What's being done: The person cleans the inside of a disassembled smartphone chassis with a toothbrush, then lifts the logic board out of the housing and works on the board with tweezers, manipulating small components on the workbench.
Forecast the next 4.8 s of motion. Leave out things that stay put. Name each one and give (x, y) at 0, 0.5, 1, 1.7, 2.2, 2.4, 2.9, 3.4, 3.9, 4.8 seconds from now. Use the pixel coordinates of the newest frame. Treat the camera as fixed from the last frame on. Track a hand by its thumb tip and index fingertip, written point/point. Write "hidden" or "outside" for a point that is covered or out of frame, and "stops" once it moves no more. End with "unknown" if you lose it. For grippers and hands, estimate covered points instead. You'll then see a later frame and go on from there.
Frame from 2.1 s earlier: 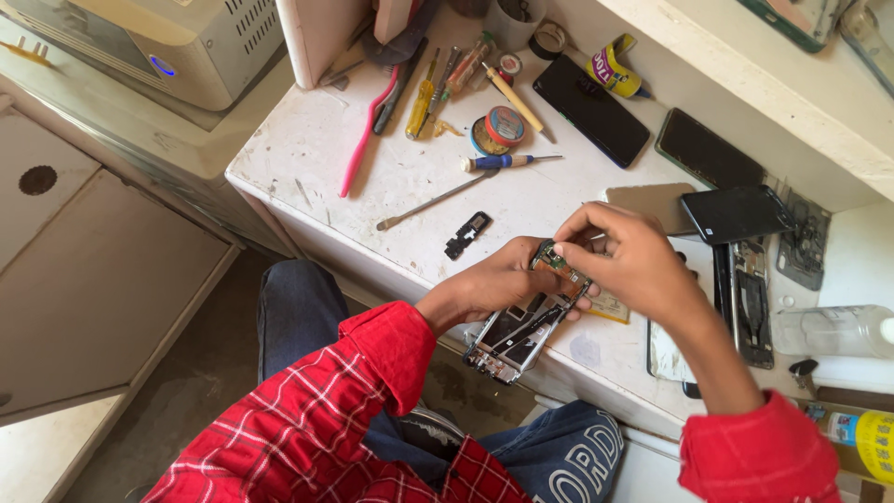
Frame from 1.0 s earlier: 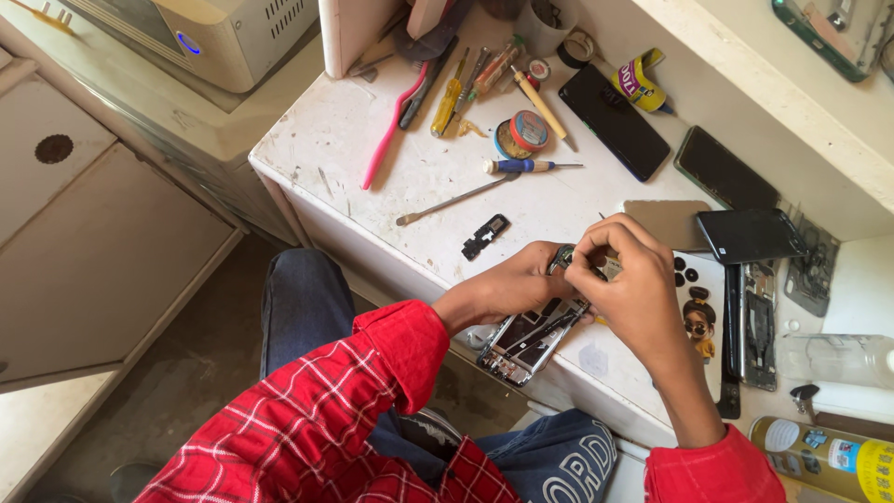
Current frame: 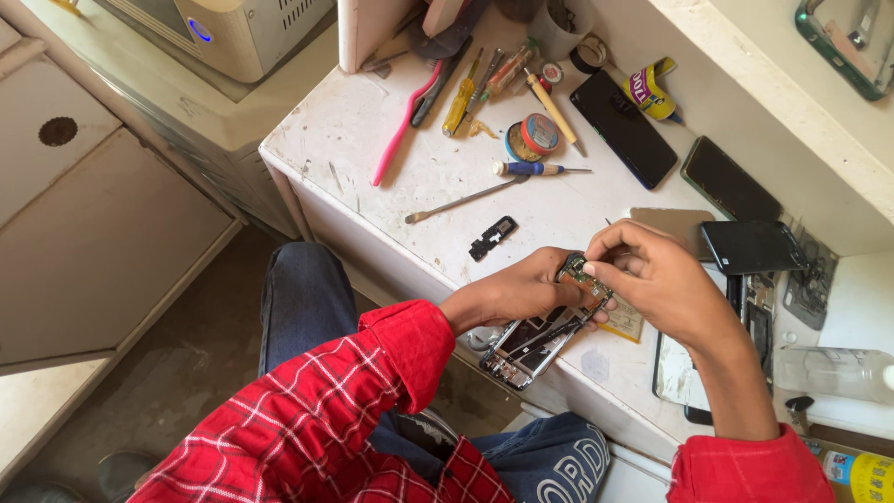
disassembled smartphone chassis: (546, 323) (546, 320) (546, 320) (547, 321) (548, 317) (552, 314) (554, 304) (599, 320) (607, 293) (588, 253)
yellow-green precision screwdriver: hidden hidden hidden hidden hidden (633, 254) (647, 270) stops
left hand: (585, 298)/(606, 294) (586, 297)/(605, 296) (587, 298)/(607, 296) (577, 294)/(591, 290) (587, 291)/(602, 289) (588, 287)/(615, 264) (585, 265)/(599, 232) (539, 184)/(600, 217) (582, 227)/(607, 251) (561, 208)/(604, 228)
right hand: (590, 269)/(591, 261) (589, 265)/(589, 259) (587, 264)/(590, 259) (574, 263)/(584, 257) (593, 254)/(592, 257) (625, 255)/(620, 252) (562, 334)/(564, 323) (594, 347)/(606, 324) (616, 321)/(613, 305) (554, 297)/(561, 281)

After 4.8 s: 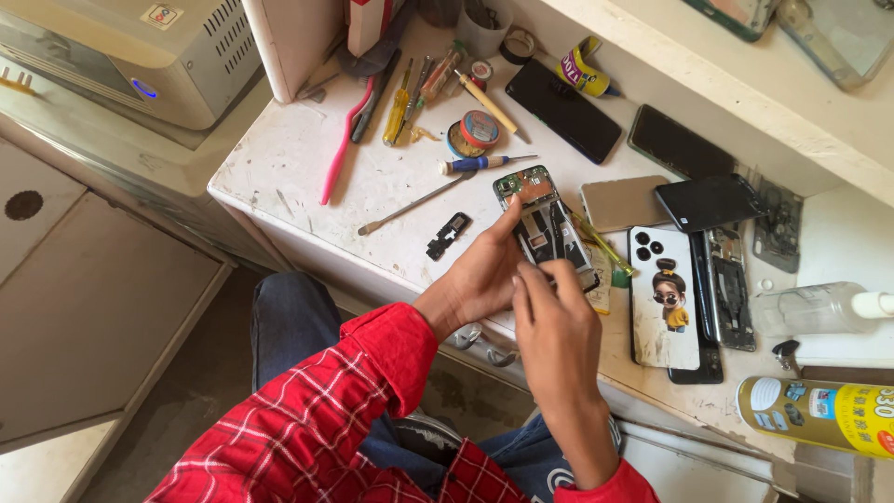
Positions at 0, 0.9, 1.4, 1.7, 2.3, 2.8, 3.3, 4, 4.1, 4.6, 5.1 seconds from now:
disassembled smartphone chassis: (546, 235) (544, 232) (547, 246) (545, 248) (551, 250) (550, 253) (551, 253) (552, 253) (553, 252) (560, 261) (530, 241)
left hand: (514, 196)/(561, 209) (519, 212)/(557, 228) (486, 220)/(512, 237) (499, 231)/(511, 246) (522, 225)/(561, 233) (519, 228)/(555, 239) (521, 226)/(555, 237) (521, 226)/(557, 237) (521, 224)/(557, 235) (548, 271)/(558, 227) (519, 243)/(496, 180)
right hand: (518, 283)/(522, 267) (527, 267)/(539, 271) (449, 200)/(454, 195) (428, 181)/(441, 180) (750, 222)/(764, 222) (734, 216)/(752, 205) (736, 223)/(745, 217) (717, 219)/(723, 220) (708, 216)/(718, 212) (806, 201)/(826, 190) (659, 394)/(651, 396)

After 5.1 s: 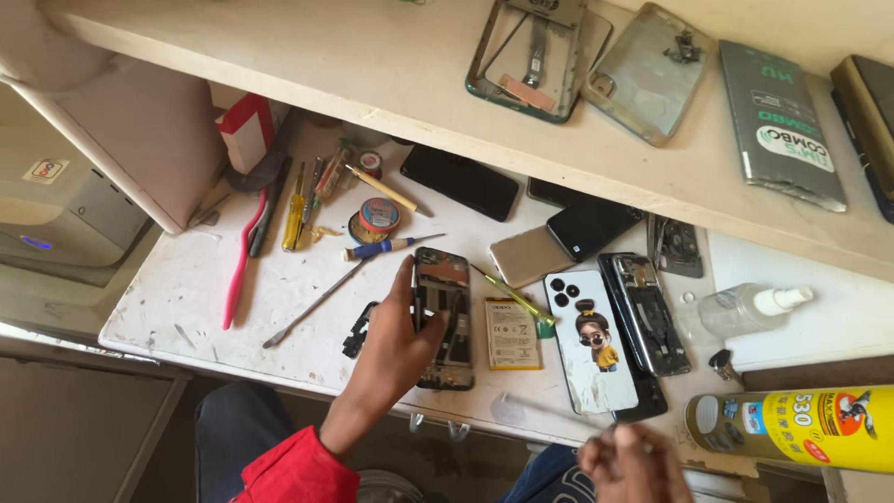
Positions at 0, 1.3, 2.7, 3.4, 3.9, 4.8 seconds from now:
disassembled smartphone chassis: (441, 319) (427, 337) stops
slim silver metal tool: (566, 418) (459, 436) (370, 275) (364, 276) (389, 264) (505, 412)
left hand: (442, 315)/(410, 256) (464, 439)/(456, 429) (409, 358)/(408, 356) (411, 356)/(405, 357) (413, 349)/(410, 343) (407, 375)/(422, 384)
right hand: (623, 429)/(618, 430) (479, 456)/(484, 436) (344, 288)/(347, 274) (339, 286)/(344, 281) (360, 276)/(358, 268) (483, 416)/(474, 386)

